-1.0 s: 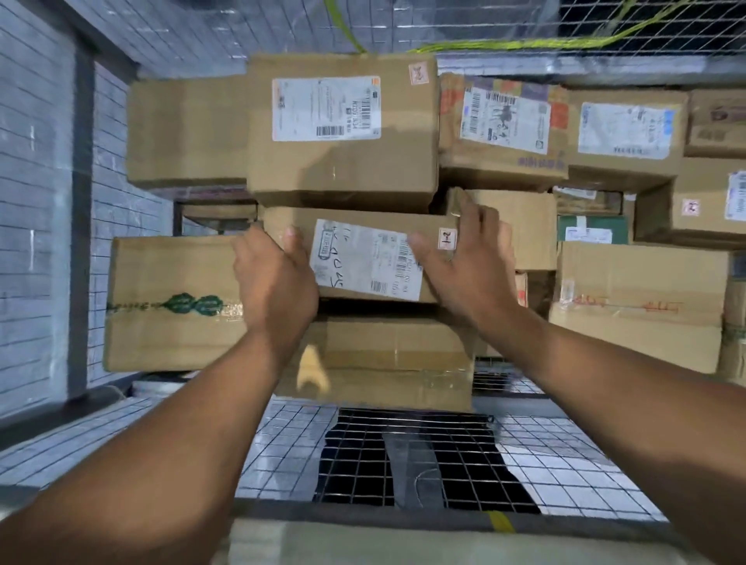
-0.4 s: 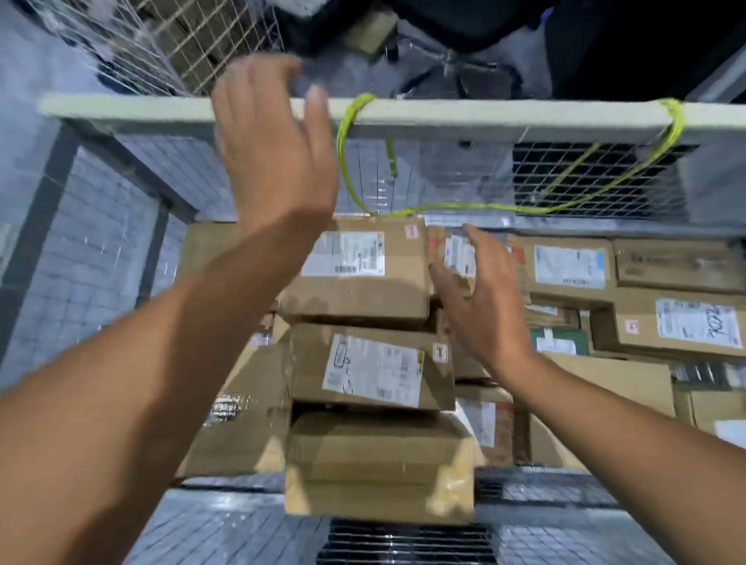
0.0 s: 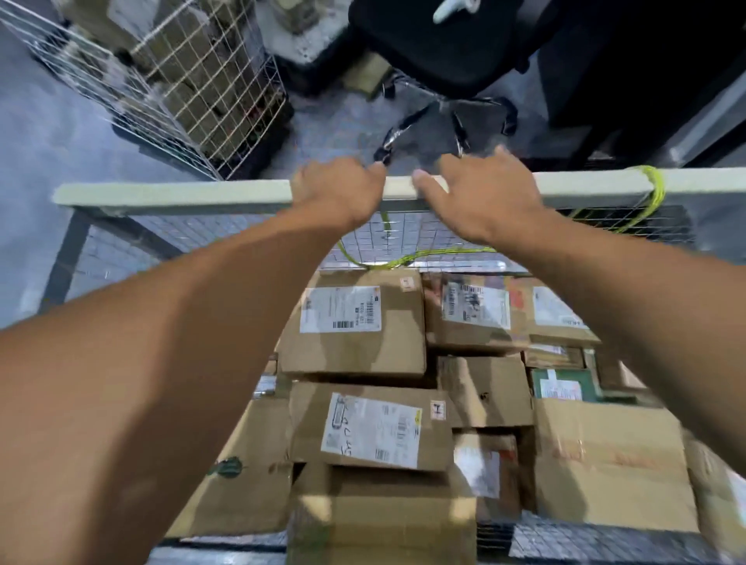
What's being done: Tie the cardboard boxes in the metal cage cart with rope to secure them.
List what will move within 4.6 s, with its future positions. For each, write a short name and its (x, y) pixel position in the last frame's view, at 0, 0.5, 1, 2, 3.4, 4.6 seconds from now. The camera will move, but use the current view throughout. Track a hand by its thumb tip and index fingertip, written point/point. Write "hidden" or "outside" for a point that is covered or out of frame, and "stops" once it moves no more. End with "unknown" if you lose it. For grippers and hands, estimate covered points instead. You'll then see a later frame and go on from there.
yellow bungee cord: (353, 259) (355, 214) (377, 279) (364, 335) (347, 366) (547, 433)
yellow bungee cord: (645, 210) (645, 210) hidden hidden hidden (538, 226)
left hand: (374, 163)/(354, 184) (340, 197)/(340, 218) (280, 443)/(287, 434) outside outside (653, 152)/(615, 165)
right hand: (418, 168)/(445, 159) (437, 157)/(422, 164) (286, 357)/(331, 310) (244, 555)/(236, 539) (264, 544)/(253, 526) outside/(722, 180)

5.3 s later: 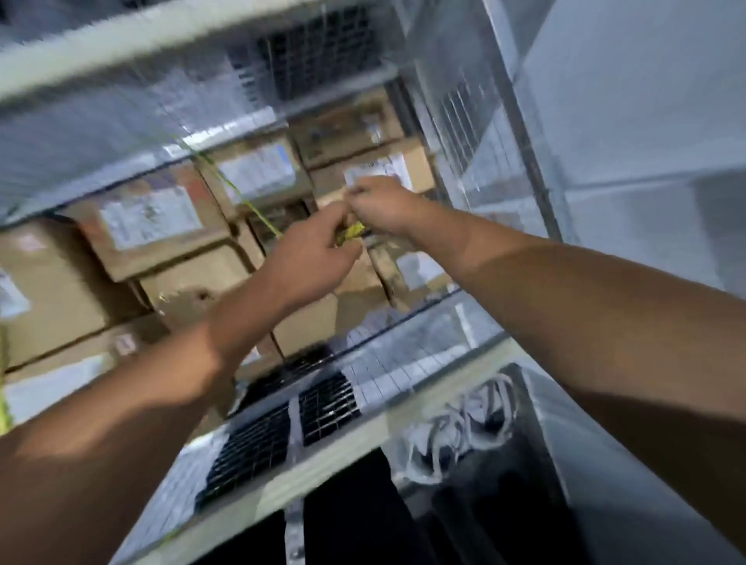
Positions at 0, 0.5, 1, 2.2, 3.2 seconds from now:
yellow bungee cord: (251, 207) (268, 248) (296, 244) (333, 274) (359, 284)
left hand: (360, 243)/(355, 239) (389, 314)/(385, 328) (405, 310)/(399, 312) (423, 332)/(421, 335) (427, 344)/(422, 343)
right hand: (351, 203)/(355, 208) (393, 296)/(404, 315) (450, 328)/(450, 304) (437, 363)/(443, 327) (438, 364)/(445, 333)

